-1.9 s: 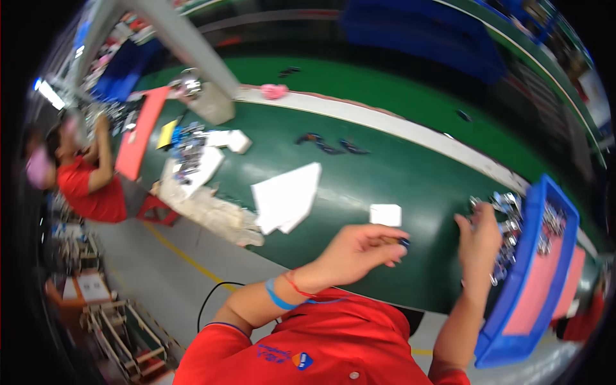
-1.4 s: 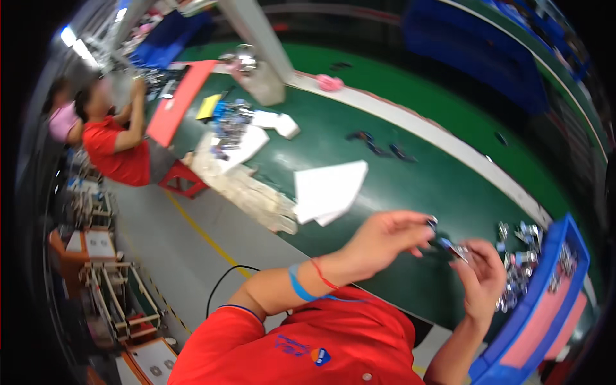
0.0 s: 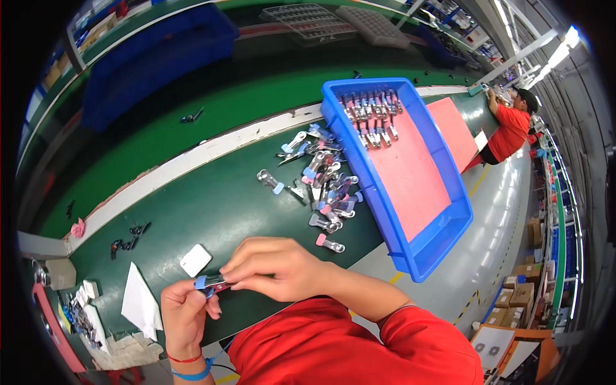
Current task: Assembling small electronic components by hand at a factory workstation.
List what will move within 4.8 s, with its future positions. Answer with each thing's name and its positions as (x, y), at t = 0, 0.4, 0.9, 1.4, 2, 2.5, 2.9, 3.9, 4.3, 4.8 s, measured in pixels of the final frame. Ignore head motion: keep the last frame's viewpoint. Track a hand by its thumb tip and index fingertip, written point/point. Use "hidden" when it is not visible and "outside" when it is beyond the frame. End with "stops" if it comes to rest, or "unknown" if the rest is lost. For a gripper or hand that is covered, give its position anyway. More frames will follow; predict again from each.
dark blue earbud: (204, 291) (236, 289) (236, 300) (242, 306) (245, 306) (228, 296) (244, 280) (246, 284) (424, 116) hidden
metal clip with blue tips: (212, 282) (248, 277) (248, 289) (255, 296) (256, 296) (246, 284) (246, 272) (250, 277) (421, 125) hidden
left hand: (200, 292)/(208, 282) (231, 295)/(223, 274) (236, 310)/(227, 287) (239, 316)/(233, 293) (241, 316)/(238, 294) (239, 310)/(233, 287) (248, 302)/(230, 269) (257, 301)/(237, 271) (253, 292)/(247, 270) (238, 305)/(235, 294)
right hand: (241, 288)/(232, 278) (262, 264)/(260, 262) (261, 275)/(269, 273) (270, 288)/(273, 289) (262, 284)/(272, 291) (262, 279)/(252, 263) (258, 287)/(248, 270) (267, 280)/(259, 264) (416, 135)/(415, 139) (367, 87)/(366, 80)

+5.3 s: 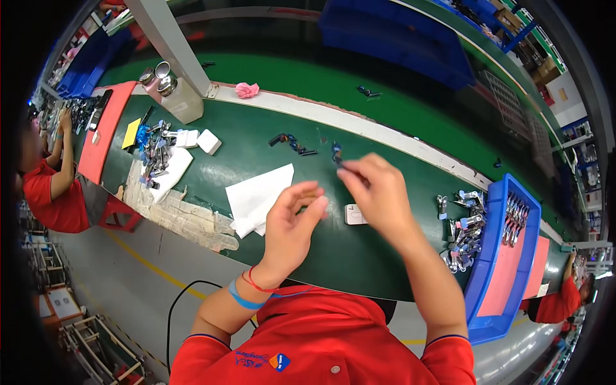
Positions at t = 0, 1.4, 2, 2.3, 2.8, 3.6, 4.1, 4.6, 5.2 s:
dark blue earbud: (338, 155) (366, 230) (370, 237) (371, 240) (362, 245) (368, 237) (371, 242) (374, 245) (379, 237)
white plastic jig block: (355, 214) (355, 214) (355, 214) (355, 214) (355, 214) (364, 230) (367, 238) (371, 242) (372, 220)
left hand: (323, 204)/(326, 193) (352, 240)/(358, 222) (354, 246)/(363, 232) (355, 251)/(364, 237) (349, 259)/(357, 245) (361, 246)/(368, 222) (361, 252)/(369, 229) (362, 258)/(372, 231) (372, 243)/(376, 225)
right hand: (346, 177)/(348, 168) (372, 241)/(372, 222) (372, 245)/(373, 230) (370, 247)/(373, 234) (365, 256)/(366, 243) (378, 241)/(379, 229) (374, 253)/(382, 233) (375, 256)/(381, 237) (392, 248)/(395, 235)

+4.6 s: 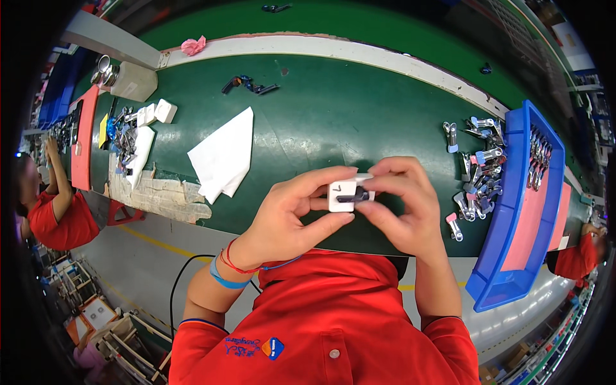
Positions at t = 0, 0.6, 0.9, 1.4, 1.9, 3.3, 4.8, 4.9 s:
dark blue earbud: (355, 196) (360, 185) (334, 169) (367, 159) (343, 152) (363, 222) (361, 239) (363, 238)
white plastic jig block: (347, 193) (343, 166) stops
metal clip with blue tips: (450, 137) (450, 137) (439, 123) (440, 148) (397, 165) (385, 217) (380, 236) (381, 235)
left hand: (343, 214)/(352, 177) (356, 192)/(359, 169) (332, 181)/(345, 167) (362, 170)/(371, 150) (331, 160)/(345, 146) (351, 233)/(366, 206) (347, 249)/(368, 225) (349, 249)/(369, 225)
right hand: (363, 209)/(365, 185) (383, 198)/(384, 180) (444, 127)/(449, 113) (450, 151)/(453, 140) (415, 165)/(402, 142) (409, 212)/(402, 210) (394, 236)/(396, 247) (395, 235)/(397, 247)

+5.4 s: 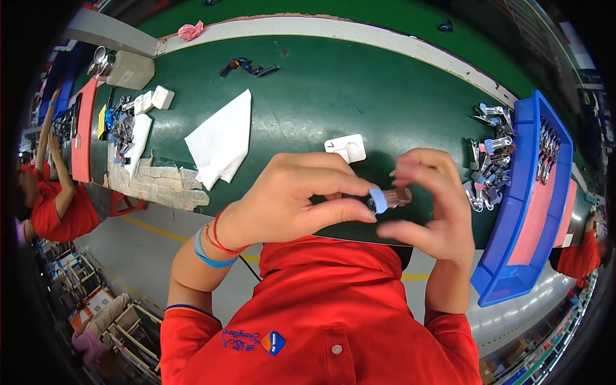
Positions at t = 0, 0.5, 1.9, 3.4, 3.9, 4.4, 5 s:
dark blue earbud: (364, 201) (392, 194) hidden hidden hidden hidden hidden
metal clip with blue tips: (390, 198) (403, 197) hidden hidden hidden hidden hidden
dark blue earbud: (264, 70) (264, 70) (264, 70) (347, 147) (349, 162) (355, 169) (350, 173)
left hand: (358, 220)/(370, 191) (387, 219)/(396, 173) (360, 231)/(364, 224) (318, 161)/(335, 141) (327, 177)/(338, 147) (332, 187)/(342, 159) (334, 195)/(344, 168)
right hand: (390, 208)/(392, 181) (385, 208)/(388, 176) (549, 122)/(552, 114) (366, 158)/(359, 122) (358, 182)/(357, 156) (361, 183)/(361, 165) (361, 186)/(356, 169)

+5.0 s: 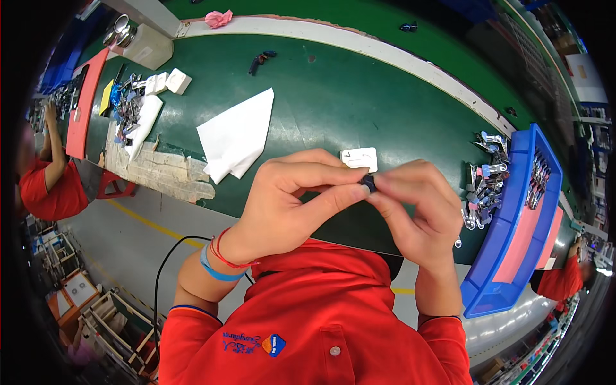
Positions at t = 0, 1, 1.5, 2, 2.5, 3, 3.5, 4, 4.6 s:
white plastic jig block: (359, 160) (366, 182) (369, 186) (351, 182) (362, 169) stops
dark blue earbud: (368, 183) (365, 191) (366, 193) (345, 187) (363, 219) (382, 215) (380, 186) (377, 176) (391, 201)
metal clip with pink tips: (458, 243) (458, 243) (458, 243) (458, 243) (458, 243) (449, 227) (421, 224) (414, 212) (412, 209)
left hand: (352, 202)/(365, 178) (359, 205)/(368, 168) (359, 203)/(371, 176) (351, 201)/(358, 171) (370, 230)/(393, 200) (385, 216)/(400, 203) (376, 188)/(390, 178) (373, 178)/(387, 171) (385, 198)/(397, 201)
right hand: (377, 196)/(379, 180) (382, 199)/(386, 187) (383, 206)/(393, 182) (371, 197)/(374, 178) (387, 235)/(398, 220) (451, 240)/(453, 239) (433, 232)/(434, 219) (422, 219)/(431, 203) (431, 219)/(432, 220)

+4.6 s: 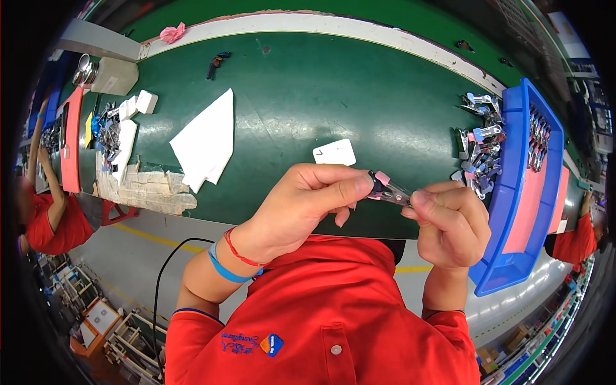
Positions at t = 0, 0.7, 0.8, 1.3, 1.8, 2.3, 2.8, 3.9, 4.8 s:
dark blue earbud: (373, 183) (382, 202) (383, 205) (384, 206) (368, 210) (366, 227) (364, 236) (362, 231) (384, 215)
metal clip with pink tips: (391, 191) (398, 203) (399, 206) (401, 206) (394, 211) (385, 224) (383, 233) (381, 232) (394, 220)
left hand: (360, 181)/(377, 183) (367, 199)/(381, 199) (369, 201)/(381, 200) (364, 207)/(381, 200) (357, 223)/(374, 202) (353, 235)/(372, 209) (354, 240)/(375, 221) (353, 241)/(370, 219) (385, 233)/(389, 190)
right hand: (419, 198)/(417, 200) (424, 205)/(422, 209) (427, 206)/(423, 210) (401, 219)/(420, 207) (400, 227)/(410, 204) (401, 223)/(398, 222) (401, 227)/(406, 230) (394, 242)/(389, 246) (380, 218)/(382, 194)

